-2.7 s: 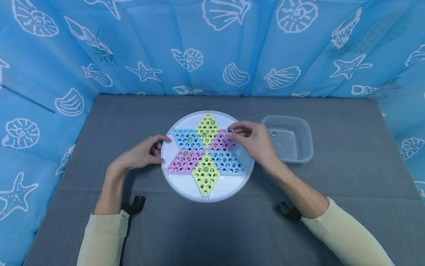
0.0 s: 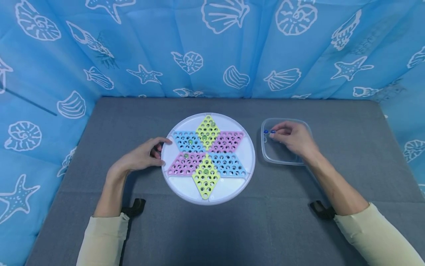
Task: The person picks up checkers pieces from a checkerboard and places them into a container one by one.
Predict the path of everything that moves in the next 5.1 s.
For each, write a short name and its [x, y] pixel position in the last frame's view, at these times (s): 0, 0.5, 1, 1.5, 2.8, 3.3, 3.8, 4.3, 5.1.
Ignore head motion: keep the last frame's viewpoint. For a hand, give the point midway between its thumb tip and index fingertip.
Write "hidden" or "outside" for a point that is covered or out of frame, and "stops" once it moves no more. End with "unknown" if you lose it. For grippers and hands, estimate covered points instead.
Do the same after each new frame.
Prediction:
right hand: [277, 132] [277, 134] [275, 136] [274, 139] [270, 126] [255, 125] [239, 125] [228, 124] [219, 123]

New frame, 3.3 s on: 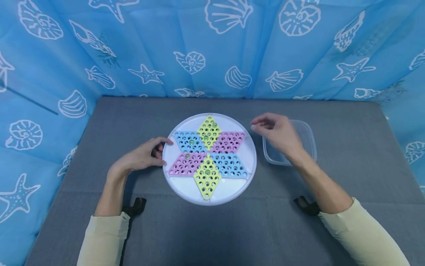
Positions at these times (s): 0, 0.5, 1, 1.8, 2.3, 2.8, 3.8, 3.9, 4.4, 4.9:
green glass marble: [214, 125] [214, 125] [214, 125] [214, 125] [214, 125] [214, 125] [218, 123] [219, 123] [231, 126] [245, 125]
right hand: [257, 126] [241, 126] [230, 124] [221, 123] [217, 126] [218, 125] [221, 125] [222, 125] [233, 128] [246, 128]

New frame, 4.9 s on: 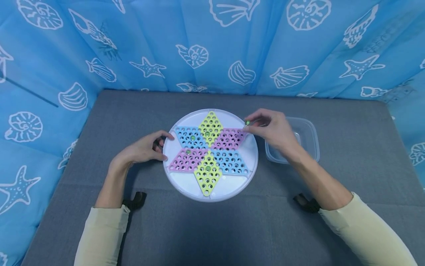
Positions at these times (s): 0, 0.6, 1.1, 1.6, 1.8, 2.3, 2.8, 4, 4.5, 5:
green glass marble: [248, 123] [265, 122] [278, 124] [277, 128] [276, 131] [272, 134] [270, 137] [280, 158] stops
right hand: [249, 125] [266, 123] [279, 124] [280, 129] [279, 132] [276, 136] [274, 139] [275, 131] [267, 125] [248, 139]

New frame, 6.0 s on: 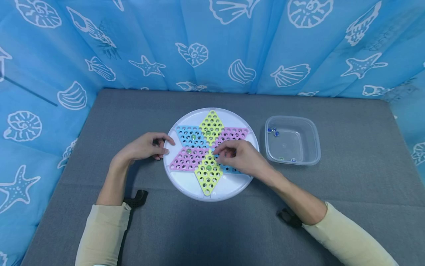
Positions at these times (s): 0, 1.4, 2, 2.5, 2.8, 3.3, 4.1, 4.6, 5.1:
green glass marble: [209, 168] [209, 167] [211, 162] [222, 152] [233, 146] [253, 139] [279, 131] [280, 131] [275, 133]
right hand: [221, 158] [212, 169] [214, 164] [226, 154] [236, 148] [257, 141] [282, 131] [282, 131] [279, 133]

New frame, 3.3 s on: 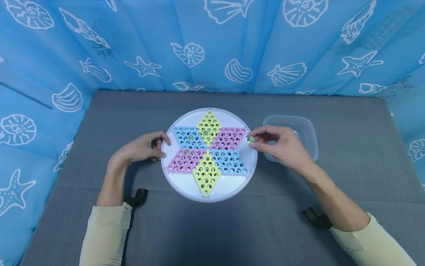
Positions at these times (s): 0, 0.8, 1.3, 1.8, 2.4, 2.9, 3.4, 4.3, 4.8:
green glass marble: [250, 139] [276, 130] [277, 130] [272, 133] [269, 137] [268, 139] [267, 139] [266, 144] [266, 144]
right hand: [254, 142] [279, 131] [280, 130] [276, 132] [272, 139] [272, 142] [272, 141] [267, 133] [251, 131]

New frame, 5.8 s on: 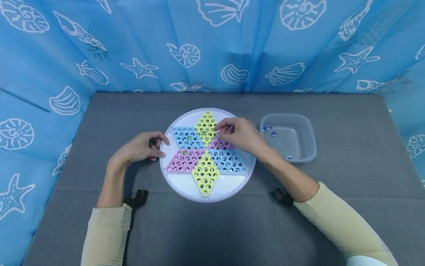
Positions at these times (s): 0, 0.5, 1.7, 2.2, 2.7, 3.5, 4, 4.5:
green glass marble: [204, 134] [204, 134] [204, 133] [204, 131] [215, 128] [238, 128] [257, 125] [272, 128]
right hand: [222, 135] [215, 133] [206, 134] [208, 132] [217, 128] [239, 128] [258, 125] [274, 126]

